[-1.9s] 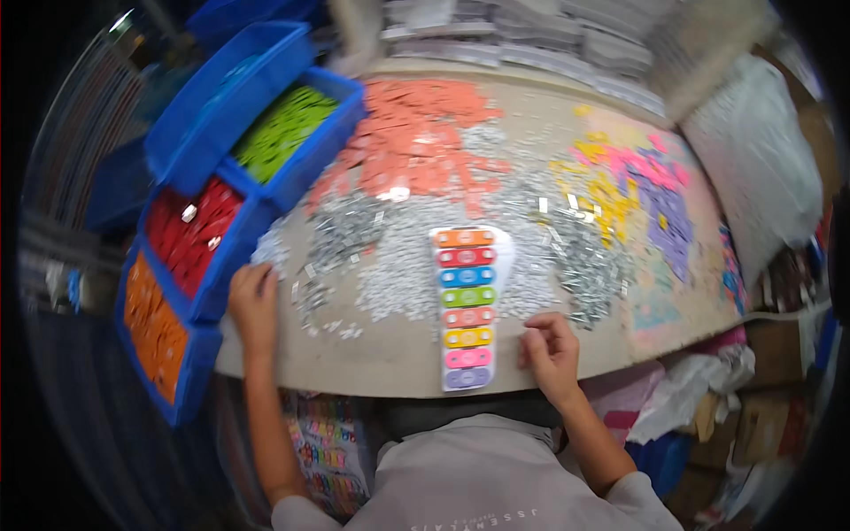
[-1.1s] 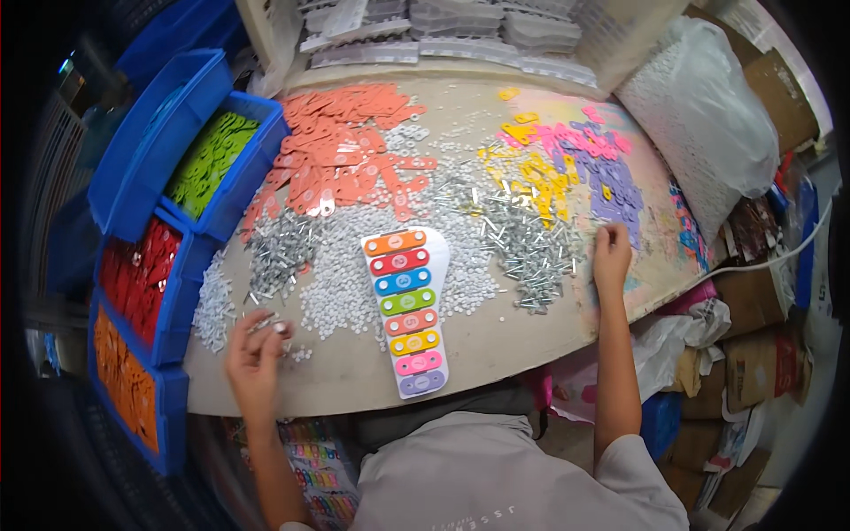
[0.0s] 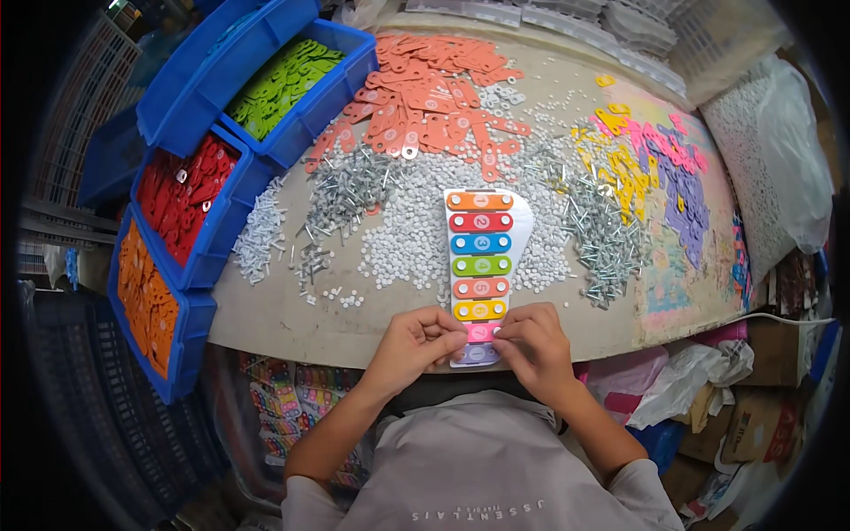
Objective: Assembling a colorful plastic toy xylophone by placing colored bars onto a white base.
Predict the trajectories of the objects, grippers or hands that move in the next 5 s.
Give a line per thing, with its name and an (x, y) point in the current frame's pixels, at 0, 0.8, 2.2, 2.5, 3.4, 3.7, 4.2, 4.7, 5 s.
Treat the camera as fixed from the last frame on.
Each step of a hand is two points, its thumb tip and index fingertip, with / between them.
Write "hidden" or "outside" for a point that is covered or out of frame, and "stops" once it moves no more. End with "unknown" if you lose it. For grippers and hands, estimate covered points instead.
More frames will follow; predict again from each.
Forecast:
colorful toy xylophone: (481, 276) (484, 276) (481, 277) (481, 277) (483, 275) (476, 274) (268, 410) (326, 474) (282, 453)
left hand: (462, 336)/(463, 332) (471, 332)/(464, 298) (426, 344)/(422, 332) (457, 366)/(459, 359) (487, 346)/(471, 322) (483, 350)/(469, 326) (339, 388)/(296, 368) (335, 462)/(335, 466) (287, 440)/(290, 446)
right hand: (499, 341)/(508, 336) (497, 332)/(499, 330) (643, 253)/(642, 252) (536, 340)/(542, 335) (503, 342)/(504, 333) (506, 343)/(508, 323) (418, 401)/(404, 390) (418, 305)/(424, 305) (422, 307)/(426, 306)

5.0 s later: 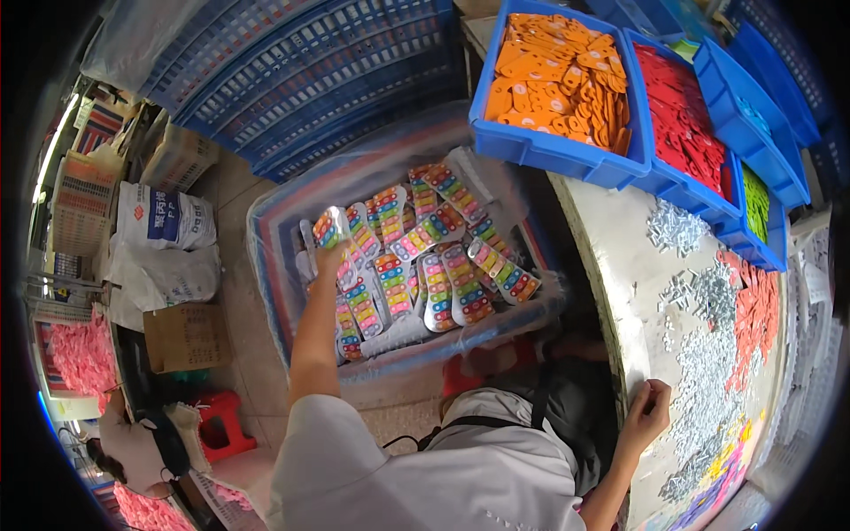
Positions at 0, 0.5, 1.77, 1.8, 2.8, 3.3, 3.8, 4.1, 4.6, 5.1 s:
colorful toy xylophone: (333, 242) (362, 232) hidden hidden hidden hidden hidden hidden hidden hidden
white plastic xylophone base: hidden hidden (764, 440) (765, 440) (695, 410) (693, 423) stops
left hand: (345, 240)/(335, 243) (485, 268)/(481, 257) (633, 386)/(638, 383) (633, 386)/(638, 382) (665, 408)/(689, 378) (678, 399)/(689, 385) (680, 297)/(676, 293) (691, 312)/(693, 307) (710, 378)/(716, 370) (704, 397)/(708, 391)
right hand: (649, 385)/(648, 387) (644, 390)/(644, 395) (763, 428)/(770, 419) (763, 430)/(770, 421) (664, 470)/(671, 471) (659, 477)/(656, 485) (674, 475)/(673, 478) (706, 423)/(711, 423) (707, 391)/(713, 392) (674, 478)/(681, 477)

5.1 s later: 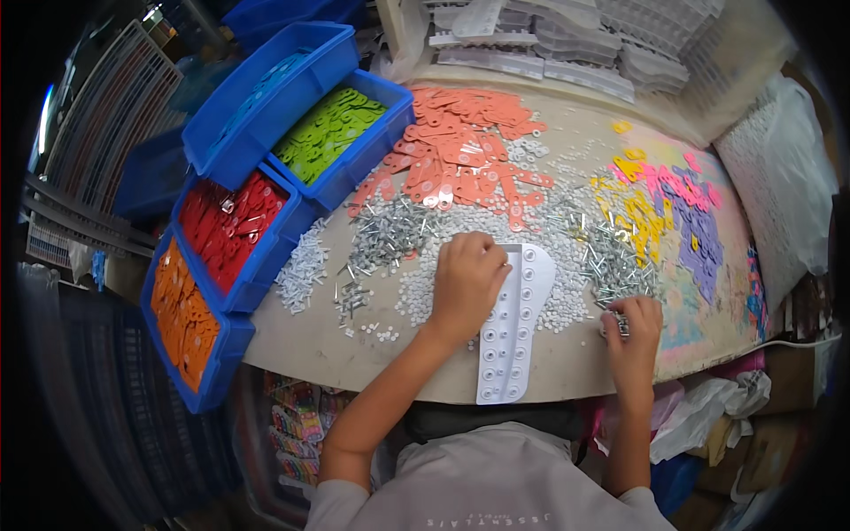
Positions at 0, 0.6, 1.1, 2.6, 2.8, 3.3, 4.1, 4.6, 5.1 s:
left hand: (510, 271)/(502, 266) (388, 264)/(387, 259) (376, 259)/(375, 251) (503, 314)/(498, 308) (412, 267)/(403, 269) (386, 266)/(377, 272) (508, 327)/(504, 320) (496, 346)/(505, 331) (349, 302)/(342, 305)
right hand: (610, 320)/(615, 312) (609, 342)/(614, 337) (618, 325)/(622, 321) (613, 344)/(617, 338) (611, 341)/(614, 335) (612, 344)/(613, 336) (520, 359)/(524, 354) (515, 351)/(518, 346) (527, 361)/(530, 354)

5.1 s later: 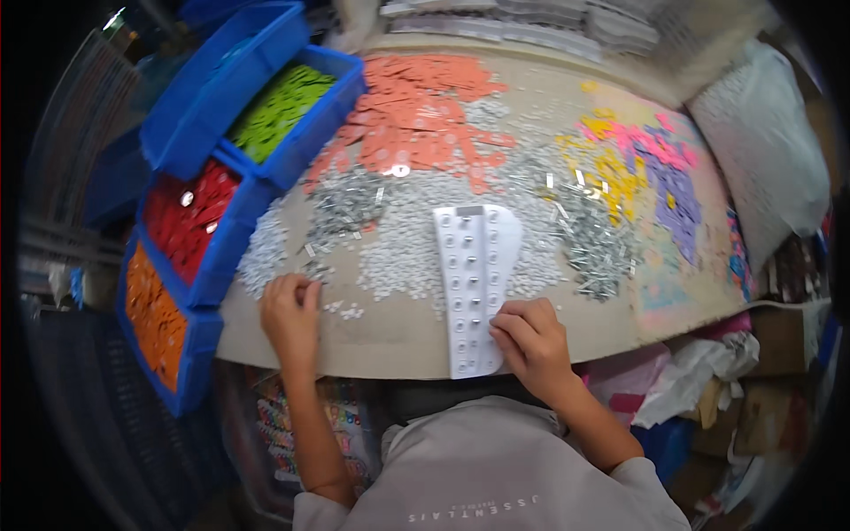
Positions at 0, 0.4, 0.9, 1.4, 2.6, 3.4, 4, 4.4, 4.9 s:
left hand: (310, 285)/(304, 289) (313, 282)/(309, 284) (467, 338)/(465, 330) (474, 338)/(471, 332) (430, 239)/(428, 229) (485, 133)/(485, 131) (470, 158)/(469, 152) (455, 231)/(454, 226) (453, 230)/(445, 222)
right hand: (500, 331)/(501, 324) (596, 303)/(598, 298) (565, 316)/(564, 305) (491, 366)/(494, 361) (564, 208)/(565, 192) (512, 124)/(515, 117) (524, 160)/(523, 158) (505, 228)/(506, 222) (500, 226)/(504, 221)

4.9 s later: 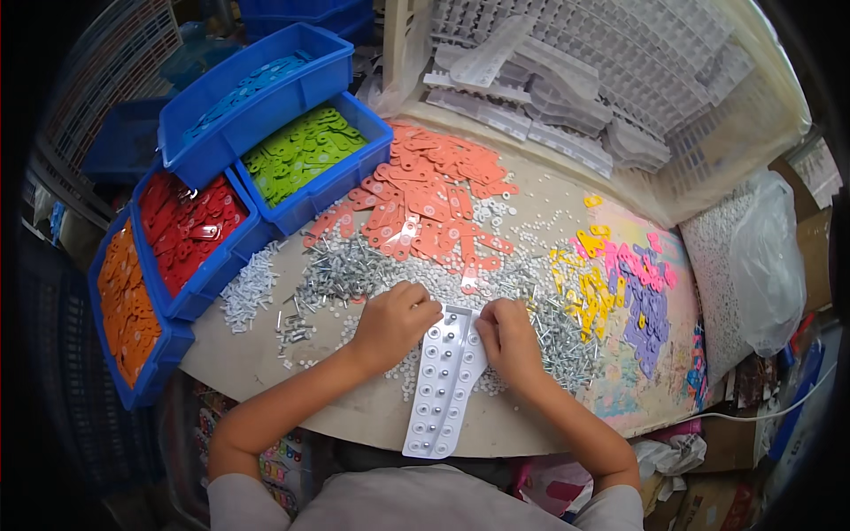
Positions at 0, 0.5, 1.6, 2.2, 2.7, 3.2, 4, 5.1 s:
left hand: (437, 318)/(432, 309) (466, 256)/(459, 254) (478, 228)/(473, 222) (440, 337)/(436, 331) (455, 280)/(447, 276) (475, 212)/(472, 211) (433, 341)/(433, 335) (434, 358)/(439, 348)
right hand: (481, 323)/(485, 319) (486, 330)/(487, 326) (501, 239)/(505, 232) (479, 341)/(483, 334) (476, 342)/(480, 337) (504, 281)/(510, 283) (495, 309)/(498, 303) (477, 357)/(480, 353)

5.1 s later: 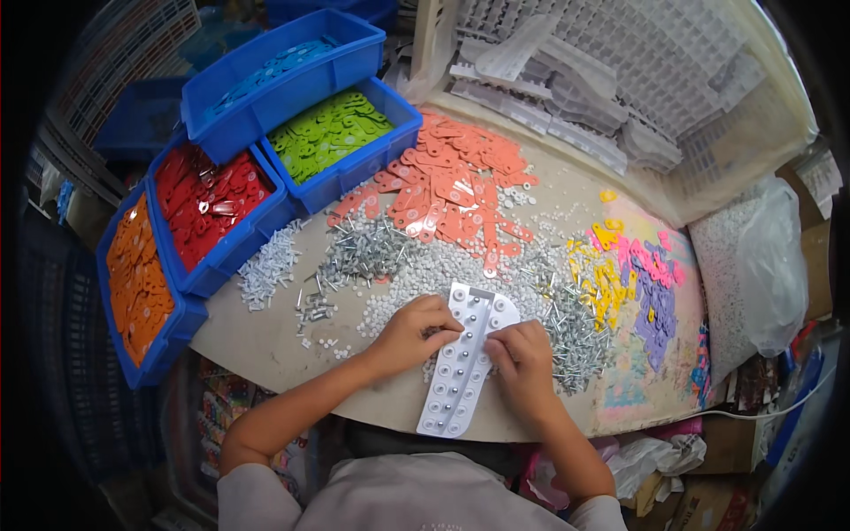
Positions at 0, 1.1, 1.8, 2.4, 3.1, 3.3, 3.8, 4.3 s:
left hand: (453, 341)/(457, 331) (426, 300)/(430, 288) (451, 398)/(455, 390) (448, 353)/(446, 348) (443, 361)/(449, 344) (469, 294)/(470, 280) (507, 203)/(505, 199) (507, 204)/(503, 198)
right hand: (495, 341)/(498, 337) (532, 193)/(534, 190) (460, 399)/(460, 392) (481, 362)/(488, 354) (485, 368)/(484, 356) (508, 350)/(508, 344) (534, 218)/(536, 212) (523, 207)/(528, 205)

